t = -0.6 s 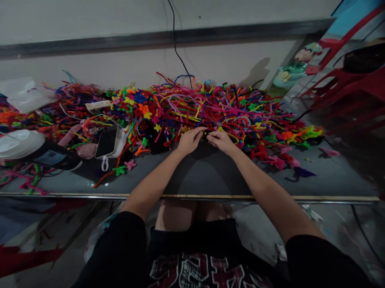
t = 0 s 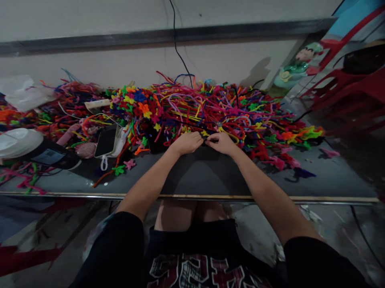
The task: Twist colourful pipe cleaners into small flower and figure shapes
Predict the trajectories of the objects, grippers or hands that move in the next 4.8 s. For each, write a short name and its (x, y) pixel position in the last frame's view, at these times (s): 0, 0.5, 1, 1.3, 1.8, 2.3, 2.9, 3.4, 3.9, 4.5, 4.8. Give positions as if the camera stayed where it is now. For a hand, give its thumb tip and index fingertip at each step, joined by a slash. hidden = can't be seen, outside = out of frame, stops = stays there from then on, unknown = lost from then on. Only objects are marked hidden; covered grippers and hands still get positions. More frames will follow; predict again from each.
left hand: (200, 143)/(201, 143) (203, 137)/(202, 138) (204, 137)/(202, 139) (204, 134)/(202, 137) (202, 139)/(205, 134) (202, 139)/(205, 136) (202, 135)/(203, 135) (201, 133)/(200, 134) (205, 141)/(204, 139) (204, 139)/(202, 134) (203, 137)/(201, 132)
right hand: (205, 143)/(206, 145) (207, 138)/(205, 137) (205, 139)/(204, 140) (206, 137)/(206, 139) (205, 138)/(206, 141) (205, 139)/(206, 142) (206, 137)/(204, 139) (209, 136)/(205, 134) (210, 133)/(208, 133) (207, 140)/(202, 142) (204, 137)/(202, 139)

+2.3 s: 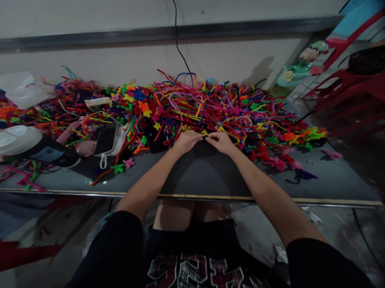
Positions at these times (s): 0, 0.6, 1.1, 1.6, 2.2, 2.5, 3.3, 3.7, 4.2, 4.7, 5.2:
right hand: (205, 139)/(206, 142) (206, 137)/(204, 138) (209, 136)/(205, 133) (210, 133)/(208, 133) (207, 140)/(202, 142) (204, 136)/(202, 138) (204, 138)/(202, 136) (206, 136)/(204, 136) (206, 140)/(204, 141) (205, 139)/(207, 140) (207, 134)/(207, 137)

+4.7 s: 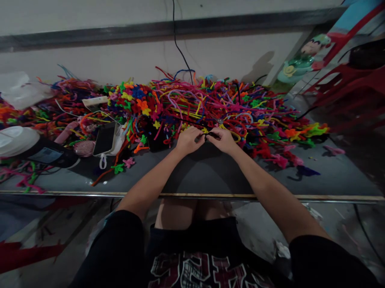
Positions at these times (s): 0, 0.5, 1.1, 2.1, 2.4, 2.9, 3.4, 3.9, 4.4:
left hand: (205, 137)/(202, 138) (205, 129)/(204, 133) (202, 134)/(204, 133) (205, 130)/(204, 134) (207, 134)/(208, 129) (208, 135)/(207, 137) (209, 141)/(208, 139) (207, 139)/(208, 136) (207, 136)/(206, 131)
right hand: (205, 137)/(207, 138) (207, 132)/(208, 135) (206, 136)/(206, 140) (208, 133)/(211, 139) (205, 133)/(209, 140) (216, 128)/(213, 123) (209, 132)/(208, 132) (213, 140)/(203, 136) (214, 138)/(204, 133)

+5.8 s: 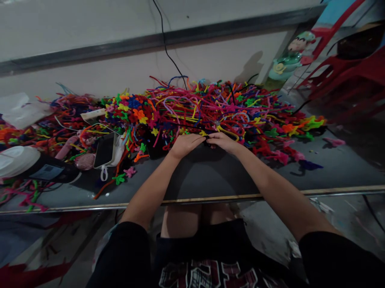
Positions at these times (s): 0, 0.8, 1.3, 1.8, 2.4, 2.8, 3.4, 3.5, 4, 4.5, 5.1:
black pipe cleaner: (206, 142) (200, 138) (203, 137) (203, 139) (203, 139) (202, 138) (204, 137) (204, 137) (205, 137) (200, 134) (202, 136)
left hand: (200, 142)/(205, 139) (199, 134)/(200, 138) (198, 138)/(200, 135) (202, 141)/(201, 139) (202, 136)/(202, 138) (199, 135)/(200, 137) (204, 136)/(201, 137) (203, 136)/(201, 137) (206, 141)/(206, 135) (201, 132)/(202, 132) (203, 133)/(202, 136)
right hand: (206, 141)/(207, 143) (203, 136)/(202, 139) (204, 137)/(204, 142) (203, 137)/(207, 143) (204, 137)/(209, 144) (203, 138)/(205, 141) (207, 134)/(207, 139) (206, 136)/(206, 139) (205, 138)/(207, 139) (205, 132)/(202, 132) (206, 136)/(205, 132)

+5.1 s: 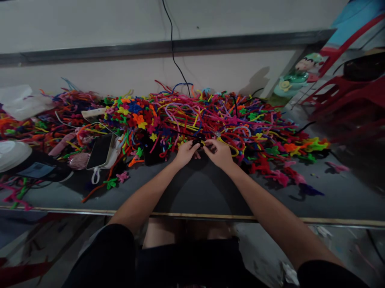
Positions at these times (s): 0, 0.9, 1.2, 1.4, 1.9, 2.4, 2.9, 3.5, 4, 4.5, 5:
left hand: (202, 144)/(202, 146) (200, 147)/(199, 156) (200, 145)/(198, 154) (200, 144)/(199, 150) (202, 150)/(200, 156) (204, 151)/(200, 157) (203, 149)/(204, 147) (200, 142)/(199, 139) (200, 143)/(201, 145) (204, 146)/(204, 148) (204, 147)/(202, 150)
right hand: (205, 147)/(204, 143) (204, 151)/(202, 151) (202, 150)/(201, 149) (206, 146)/(203, 142) (202, 152)/(201, 149) (202, 151)/(203, 151) (204, 147)/(203, 140) (205, 143)/(205, 144) (204, 147)/(204, 141) (205, 147)/(205, 145) (204, 148)/(206, 148)

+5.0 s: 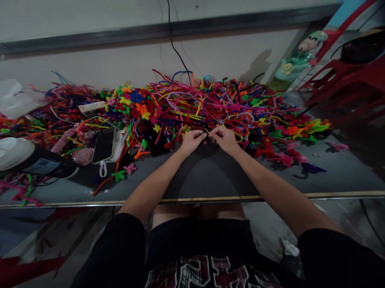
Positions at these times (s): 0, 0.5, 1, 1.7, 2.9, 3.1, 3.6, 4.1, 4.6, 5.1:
left hand: (208, 134)/(207, 137) (209, 134)/(207, 130) (207, 130)/(204, 134) (207, 132)/(205, 137) (207, 132)/(204, 138) (211, 138)/(208, 142) (213, 141)/(209, 144) (210, 136)/(208, 134) stops

